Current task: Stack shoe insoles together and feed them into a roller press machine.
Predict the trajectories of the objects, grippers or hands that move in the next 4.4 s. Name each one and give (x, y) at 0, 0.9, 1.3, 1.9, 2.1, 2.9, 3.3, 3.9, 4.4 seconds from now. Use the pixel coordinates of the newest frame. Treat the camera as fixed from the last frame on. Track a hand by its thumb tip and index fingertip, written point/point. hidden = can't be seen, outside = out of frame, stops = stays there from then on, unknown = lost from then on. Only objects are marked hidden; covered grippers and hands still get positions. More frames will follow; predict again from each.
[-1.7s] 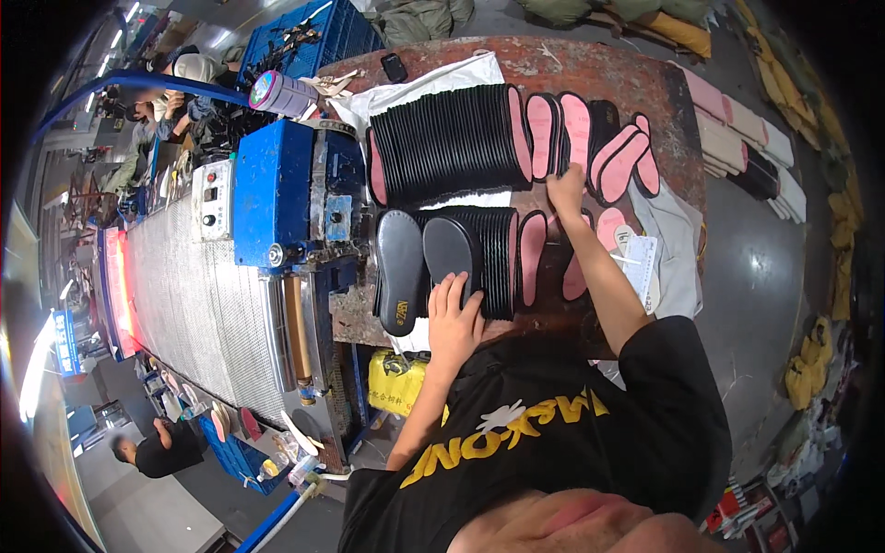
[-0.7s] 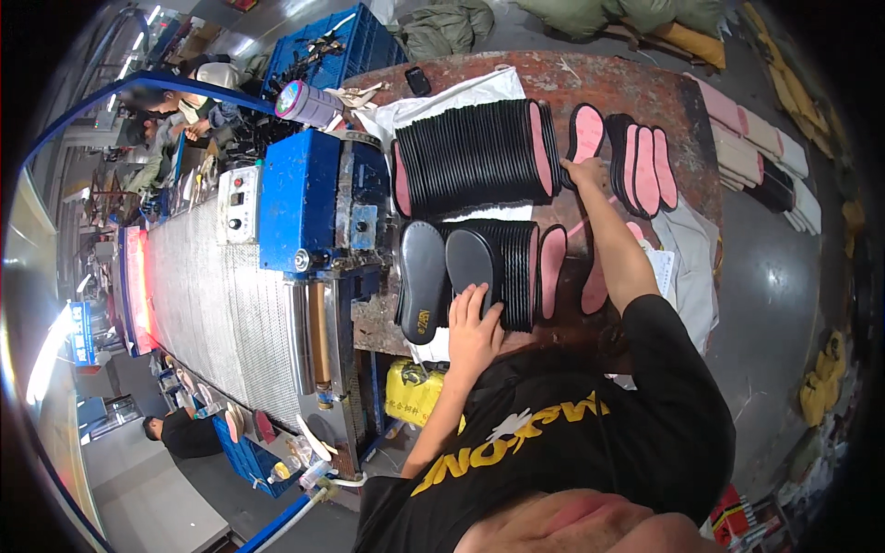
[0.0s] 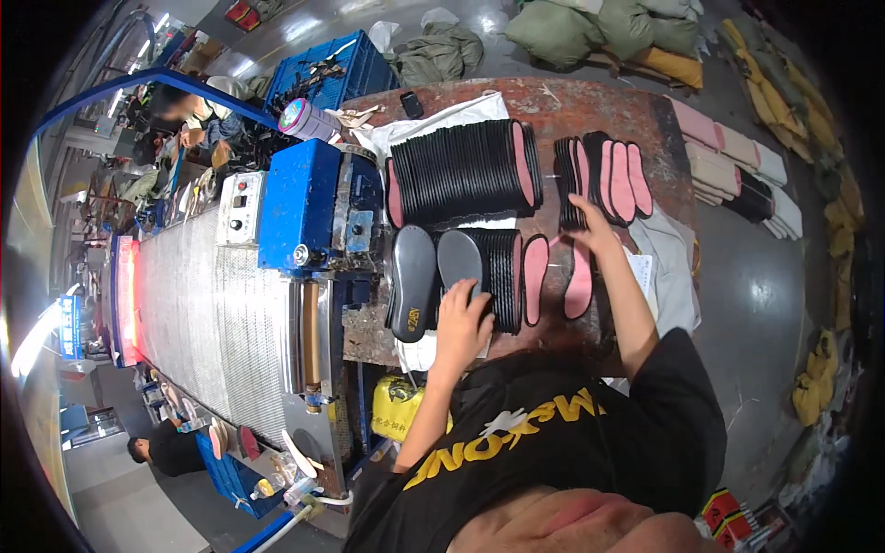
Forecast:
thin stack of black insoles: (571, 182) (549, 351) (478, 357) (474, 363) (486, 365) (370, 294) (281, 215) (264, 224) (264, 224)
left hand: (489, 316)/(487, 295) (542, 401)/(531, 354) (452, 415)/(401, 373) (424, 399)/(375, 379) (433, 414)/(394, 394) (360, 341)/(327, 299) (264, 220)/(267, 211) (295, 281)/(285, 262) (392, 368)/(387, 359)
right hand: (572, 199)/(565, 203) (505, 399)/(502, 354) (546, 355)/(534, 321) (607, 433)/(594, 346) (645, 422)/(613, 323) (384, 366)/(387, 320) (411, 361)/(404, 327) (496, 185)/(535, 155) (480, 194)/(512, 151)

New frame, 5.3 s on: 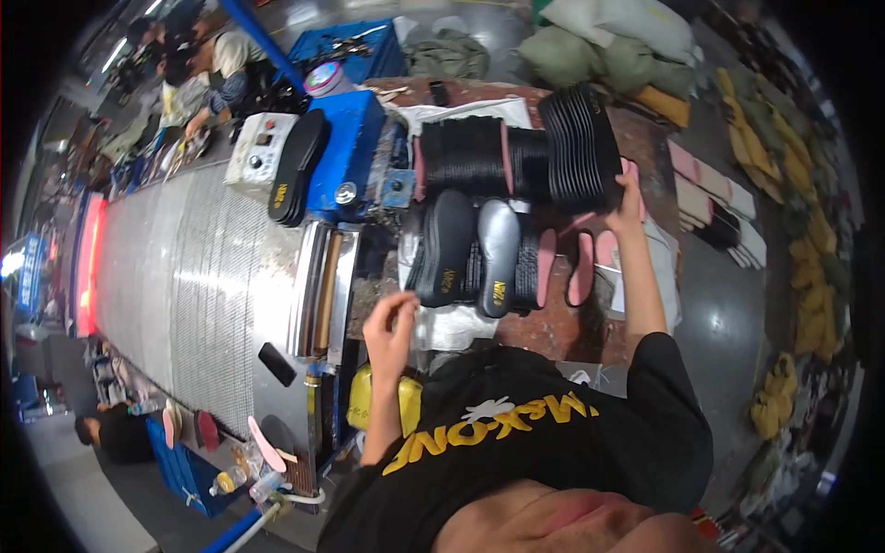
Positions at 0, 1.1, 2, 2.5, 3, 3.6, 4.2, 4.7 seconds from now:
thin stack of black insoles: (299, 166) (299, 166) (299, 166) (299, 166) (311, 168) (285, 179) stops
thick stack of black insoles: (581, 148) (504, 369) (373, 186) (347, 136) (338, 132) (327, 141) stops
left hand: (412, 305)/(413, 295) (507, 399)/(506, 351) (356, 243)/(295, 195) (335, 162)/(337, 164) (303, 149)/(305, 146) (246, 209)/(244, 193) (449, 357)/(454, 353) (305, 345)/(309, 336)
right hand: (618, 177)/(605, 158) (493, 321)/(495, 253) (536, 300)/(507, 169) (346, 127)/(350, 131) (326, 121)/(338, 142) (501, 198)/(501, 184) (534, 312)/(555, 297) (507, 287)/(536, 261)

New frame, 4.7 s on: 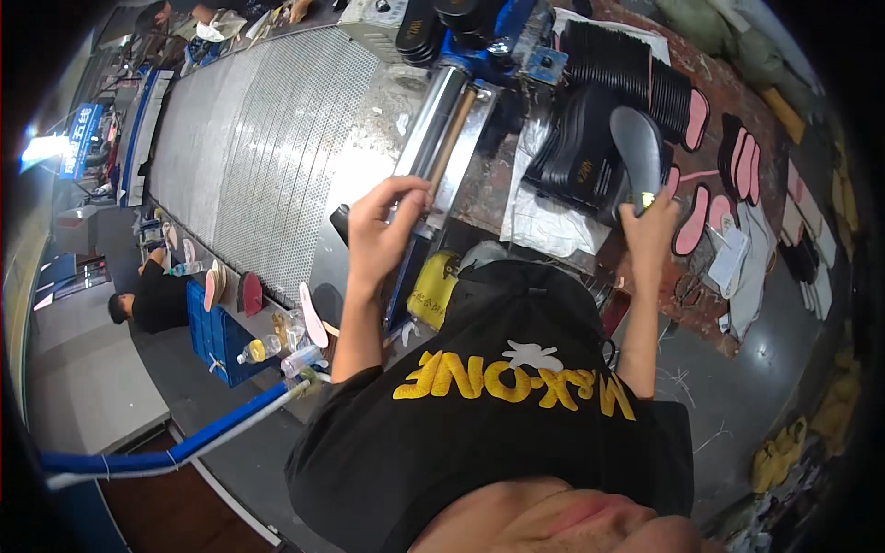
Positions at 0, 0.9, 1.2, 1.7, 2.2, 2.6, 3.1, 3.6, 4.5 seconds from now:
black insole with pink underside: (637, 156) (378, 126) (356, 129) (337, 163) (250, 210) stops
black insole with pink underside: hidden (588, 134) (625, 143) (649, 155) (649, 152) (606, 136) (420, 144) (351, 142) (294, 231)
left hand: (419, 195)/(425, 186) (399, 159)/(412, 115) (376, 162)/(391, 130) (348, 166)/(362, 160) (292, 224)/(298, 220) (371, 163)/(374, 155) (420, 177)/(443, 124) (378, 167)/(389, 134) (325, 215)/(331, 213)
right hand: (634, 203)/(667, 188) (526, 160)/(538, 128) (584, 167)/(631, 171) (610, 165)/(646, 172) (617, 160)/(656, 172) (611, 177)/(642, 161) (495, 186)/(504, 143) outside (645, 152)/(642, 112)

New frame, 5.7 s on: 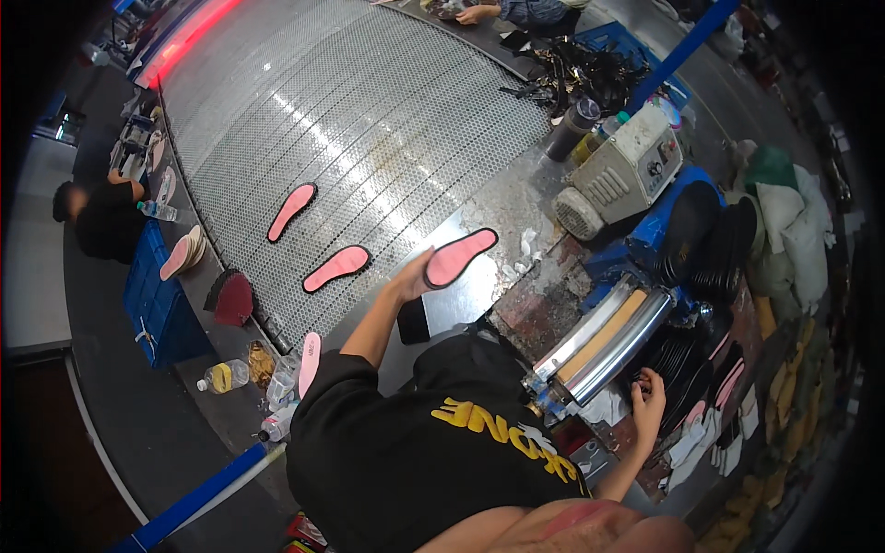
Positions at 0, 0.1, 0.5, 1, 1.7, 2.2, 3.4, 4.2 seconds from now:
black insole with pink underside: (460, 257) (452, 252) (437, 142) (419, 123) stops
black insole with pink underside: hidden hidden hidden (734, 246) (630, 386) (573, 309) (455, 162) (455, 162)
left hand: (437, 246)/(453, 251) (418, 242)/(435, 245) (376, 152)/(403, 157) (496, 213)/(503, 215) (574, 325)/(603, 298) (532, 297)/(579, 278) (449, 225)/(451, 227) (493, 334)/(498, 328)
right hand: (636, 385)/(644, 369) (635, 385)/(642, 371) (650, 396)/(656, 385) (725, 282)/(744, 291) (678, 409)/(672, 400) (642, 378)/(642, 365) (673, 419)/(678, 412) (672, 398)/(688, 398)

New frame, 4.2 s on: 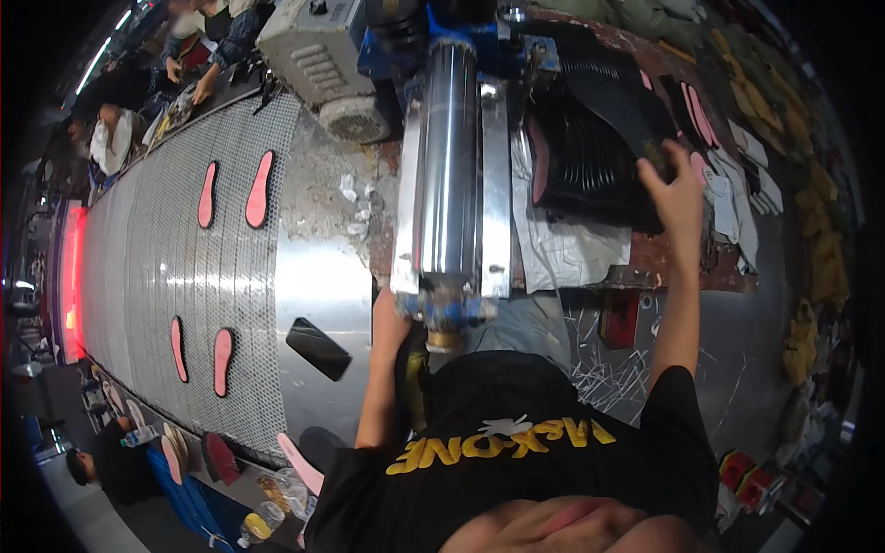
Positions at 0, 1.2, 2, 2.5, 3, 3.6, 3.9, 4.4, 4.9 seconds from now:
black insole with pink underside: (619, 111) (606, 246) (556, 223) (599, 182) (448, 167) (334, 255) (269, 332) (252, 348) (216, 382)
left hand: (407, 298)/(408, 287) (386, 363)/(379, 363) (391, 370)/(384, 369) (372, 274)/(368, 250) (395, 219)/(393, 137) (330, 281)/(327, 252) (262, 341)/(270, 326) (241, 406)/(232, 375) outside
right hand: (645, 161)/(665, 146) (552, 270)/(566, 254) (542, 239)/(545, 228) (648, 237)/(658, 205) (566, 221)/(574, 180) (544, 255)/(539, 242) (545, 246)/(548, 251) (541, 250)/(543, 247) (542, 253)/(540, 242)

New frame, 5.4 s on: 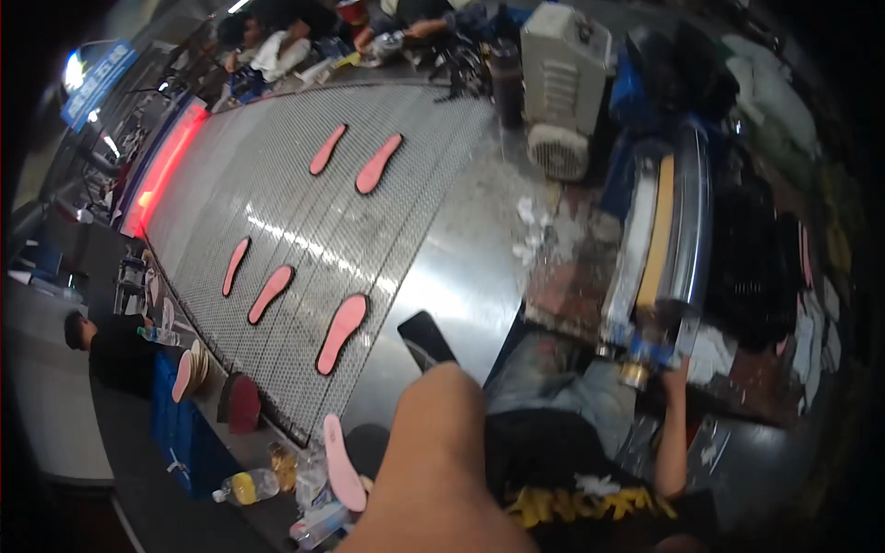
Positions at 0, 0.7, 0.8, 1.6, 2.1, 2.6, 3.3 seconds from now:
right hand: (667, 332)/(678, 319) (657, 346)/(657, 335) (661, 353)/(662, 344) (662, 349)/(662, 336) (653, 351)/(655, 336) (651, 345)/(652, 341) (651, 345)/(652, 347)

